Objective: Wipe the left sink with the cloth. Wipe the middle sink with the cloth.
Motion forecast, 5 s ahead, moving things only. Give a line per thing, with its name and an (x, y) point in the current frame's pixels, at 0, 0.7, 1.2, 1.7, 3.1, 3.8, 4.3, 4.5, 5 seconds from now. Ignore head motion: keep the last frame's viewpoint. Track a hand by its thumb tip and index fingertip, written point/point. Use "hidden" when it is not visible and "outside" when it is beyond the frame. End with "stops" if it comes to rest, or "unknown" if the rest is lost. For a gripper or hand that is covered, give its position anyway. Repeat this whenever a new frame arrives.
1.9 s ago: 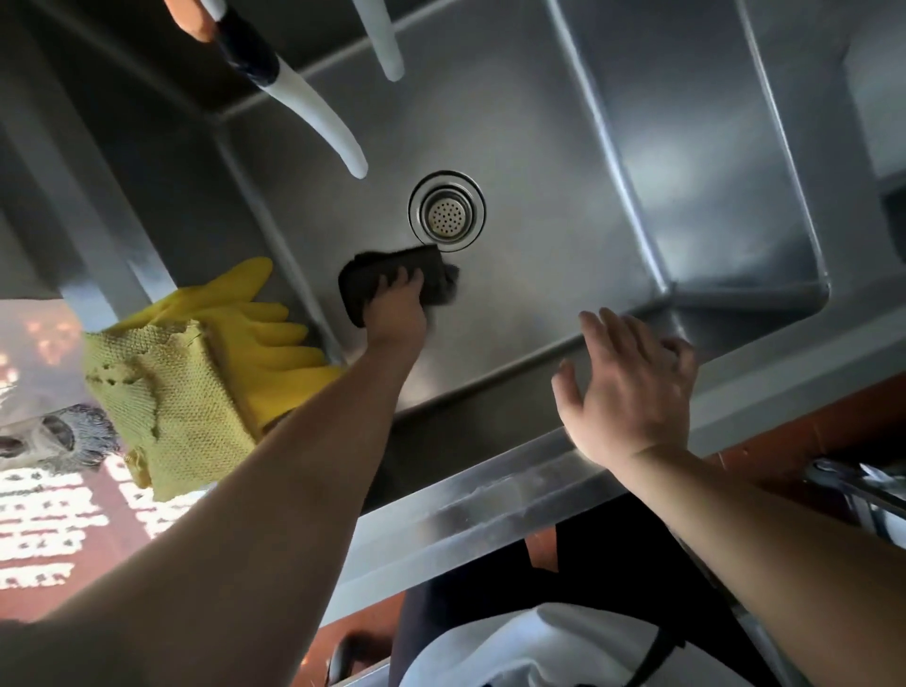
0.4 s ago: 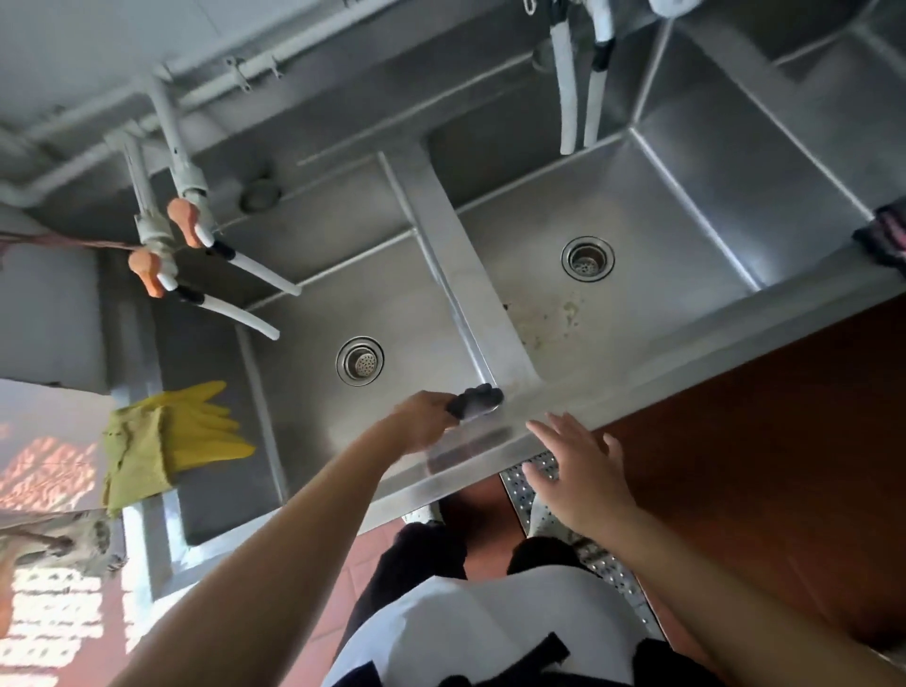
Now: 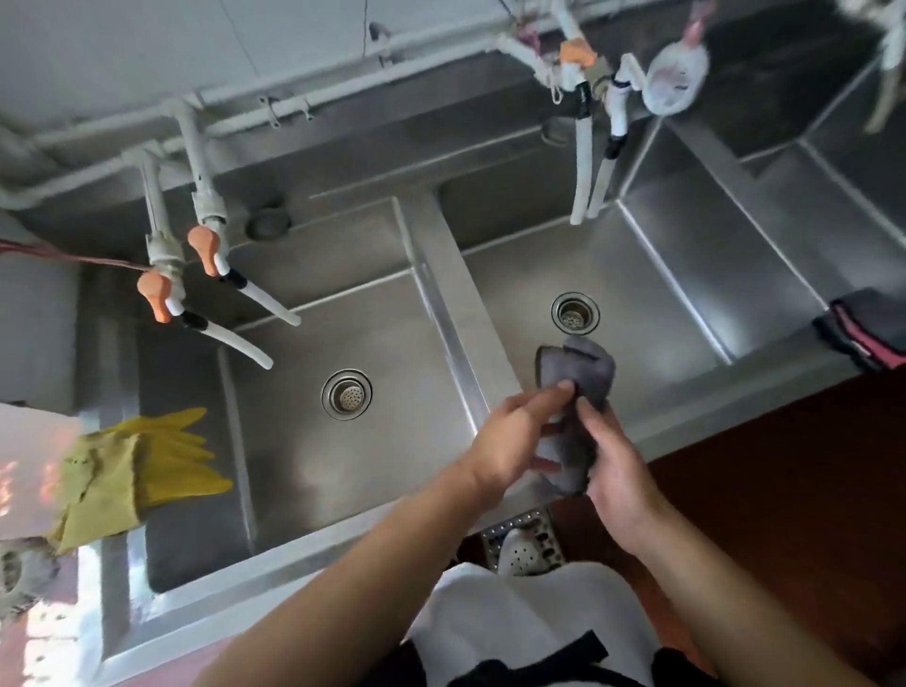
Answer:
dark gray cloth: (572, 408) (630, 341) (583, 306) (482, 264) (504, 316) (556, 414) (492, 320) (493, 340) (527, 387)
left hand: (569, 388)/(578, 393) (515, 338)/(475, 304) (497, 290)/(456, 264) (488, 295)/(456, 267) stops
right hand: (578, 400)/(559, 377) (627, 320)/(619, 322) (571, 294)/(570, 294) (465, 290)/(457, 265) (485, 340)/(475, 324) (555, 431)/(539, 437) (499, 308)/(486, 310) (502, 332)/(490, 338) (533, 382)/(531, 395)

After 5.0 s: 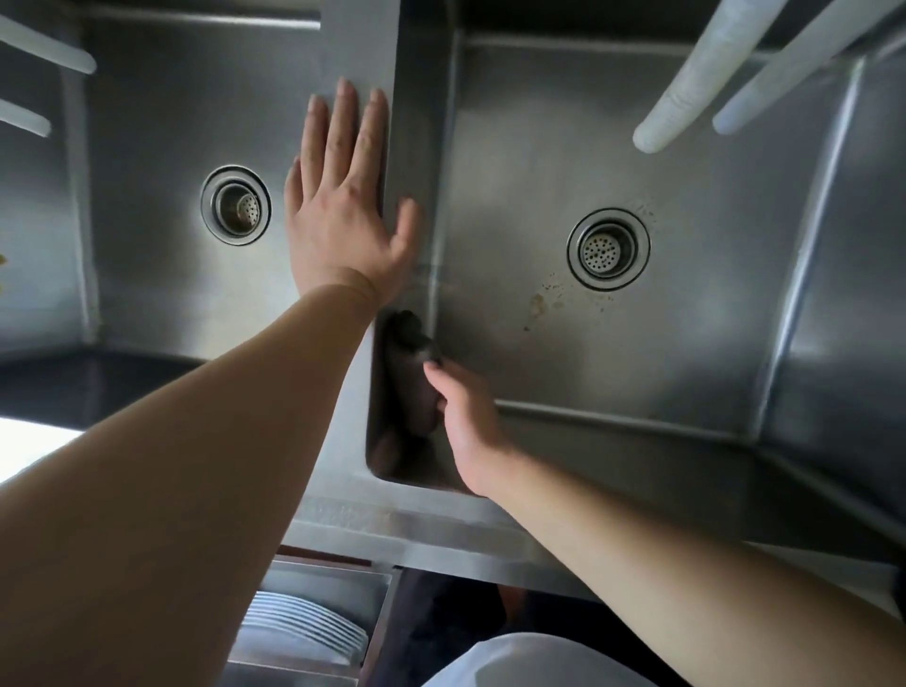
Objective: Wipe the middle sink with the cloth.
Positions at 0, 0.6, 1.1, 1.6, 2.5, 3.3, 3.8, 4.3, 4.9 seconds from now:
dark gray cloth: (411, 371) (534, 157) (546, 202) (536, 353) (697, 269) (766, 207) (711, 181) (706, 103) (721, 171)
left hand: (406, 199)/(366, 91) (404, 194)/(364, 92) (405, 197)/(366, 90) (404, 196)/(365, 91) (479, 280)/(481, 195) (528, 289)/(502, 251) stops
right hand: (422, 370)/(410, 386) (552, 138)/(533, 145) (517, 245)/(516, 194) (540, 398)/(507, 371) (630, 269)/(667, 231) (698, 195)/(744, 162) (644, 216)/(663, 162) (638, 109)/(675, 59) (671, 162)/(716, 128)

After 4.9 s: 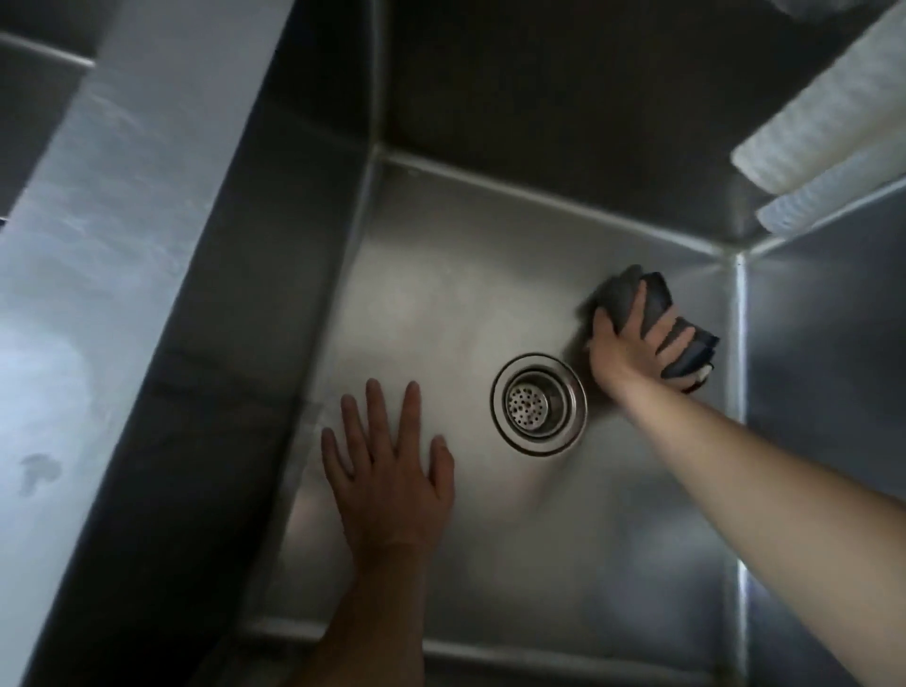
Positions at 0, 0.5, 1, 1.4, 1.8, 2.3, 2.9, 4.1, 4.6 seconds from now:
dark gray cloth: (651, 329) (431, 235) (601, 371) (708, 381) (717, 375) (761, 266) (805, 482) (674, 624) (470, 511)
left hand: (435, 443)/(403, 389) (433, 445)/(405, 390) (435, 443)/(405, 388) (467, 444)/(428, 391) (629, 412)/(620, 356) (719, 294)/(697, 252) (709, 541)/(720, 488) (565, 620)/(603, 589) (415, 534)/(441, 466)
right hand: (597, 315)/(636, 290) (400, 282)/(383, 227) (555, 403)/(566, 344) (784, 403)/(753, 324) outside outside outside outside outside

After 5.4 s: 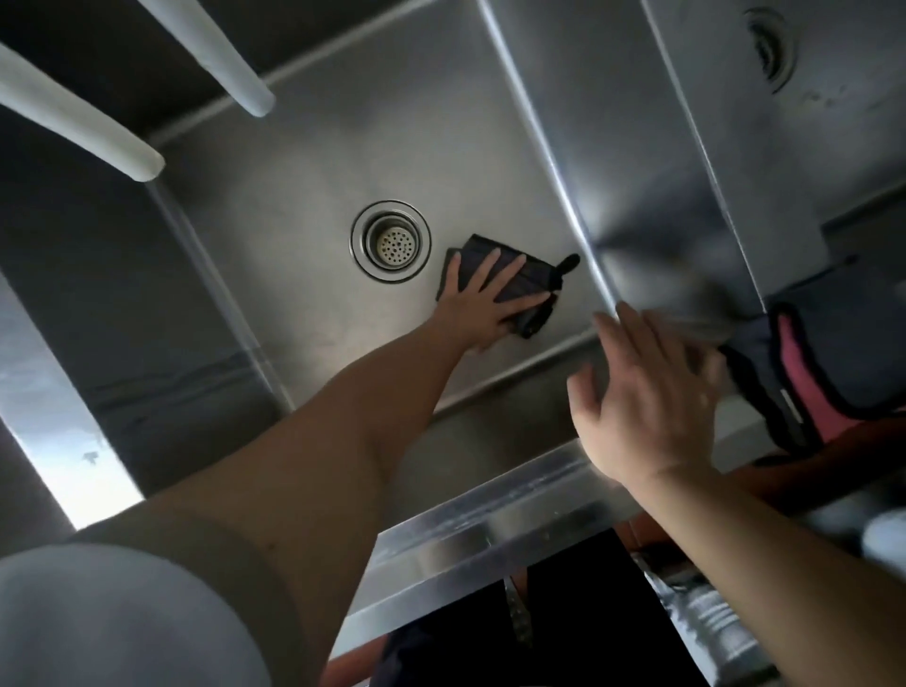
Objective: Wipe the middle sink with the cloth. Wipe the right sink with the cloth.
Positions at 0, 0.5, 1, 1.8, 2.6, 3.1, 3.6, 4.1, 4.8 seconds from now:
dark gray cloth: (500, 286) (394, 296) (431, 422) hidden outside outside (796, 20) (840, 276) (535, 602)
left hand: (516, 327)/(539, 290) (387, 318)/(432, 282) (382, 407)/(449, 367) outside outside (803, 315)/(703, 264) (792, 408)/(690, 389) (774, 445)/(686, 396) outside/(513, 679)
right hand: (588, 369)/(604, 323) (593, 367)/(604, 328) (592, 369)/(603, 356) outside outside outside (762, 95)/(675, 84) (828, 245)/(778, 262) (577, 597)/(505, 627)

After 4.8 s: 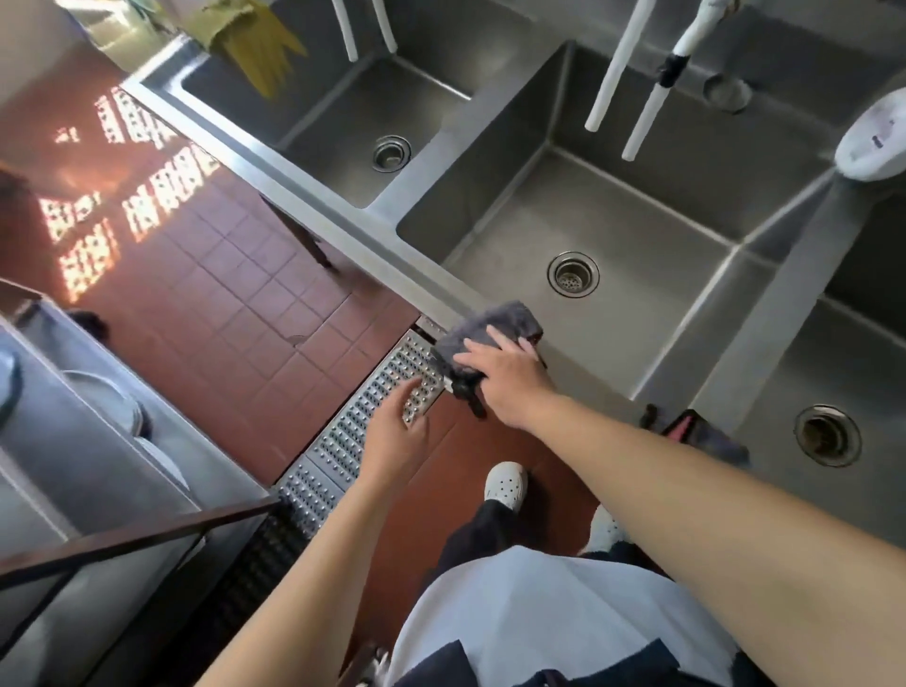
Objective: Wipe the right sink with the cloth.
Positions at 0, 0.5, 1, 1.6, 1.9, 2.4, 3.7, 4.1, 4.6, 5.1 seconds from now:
dark gray cloth: (484, 347) (552, 398) (564, 402) (558, 400) (550, 384) stops
gray and pink cloth: (698, 436) (698, 436) (698, 436) (693, 471) (739, 498) outside (797, 313) (747, 385) (787, 313) (712, 417)
left hand: (419, 418)/(421, 376) (474, 373)/(481, 340) (466, 387)/(474, 362) (660, 466)/(680, 426) (692, 531)/(731, 495) outside (810, 325)/(821, 279) (804, 326)/(822, 278) (806, 325)/(823, 278) (805, 326)/(831, 278)
right hand: (491, 375)/(453, 352) (564, 412)/(542, 382) (541, 414)/(563, 375) (699, 547)/(691, 489) (773, 537)/(746, 517) outside (758, 310)/(778, 297) (712, 401)/(719, 375) (745, 317)/(762, 301) (677, 442)/(683, 409)

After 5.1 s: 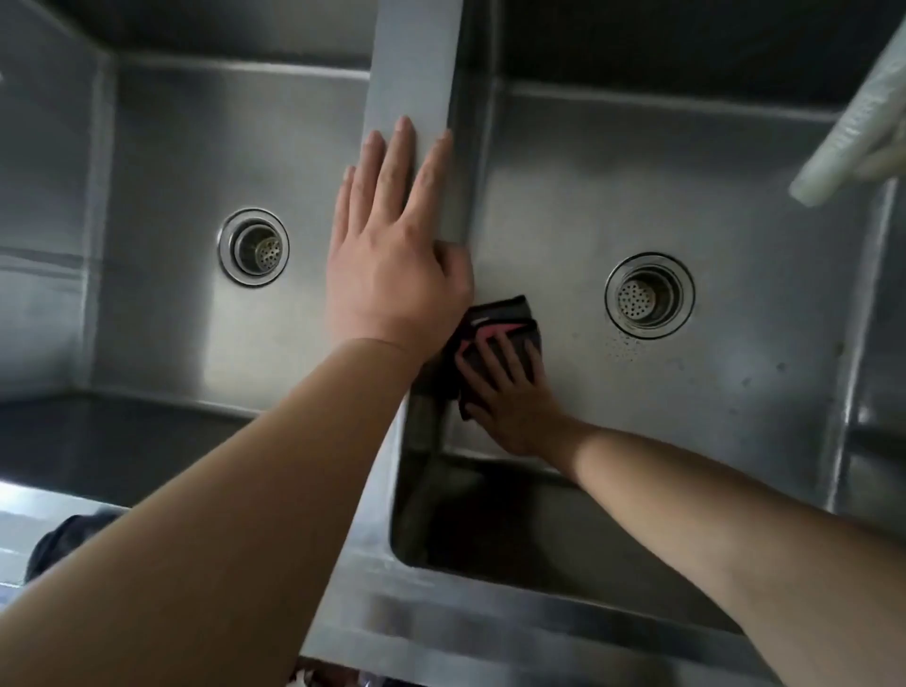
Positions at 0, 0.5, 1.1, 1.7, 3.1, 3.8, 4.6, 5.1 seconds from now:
gray and pink cloth: (497, 354) (570, 343) (659, 362) (765, 346) (747, 190) (772, 416) (867, 190) (835, 395)
left hand: (438, 243)/(434, 127) (435, 242)/(433, 129) (437, 240)/(434, 130) (437, 240)/(432, 130) (439, 242)/(434, 129) (612, 357)/(644, 290) (853, 236)/(850, 186) (791, 464)/(808, 434)
right hand: (470, 409)/(463, 359) (551, 394)/(540, 354) (623, 394)/(629, 349) (704, 356)/(759, 339) (695, 224)/(736, 184) outside outside outside

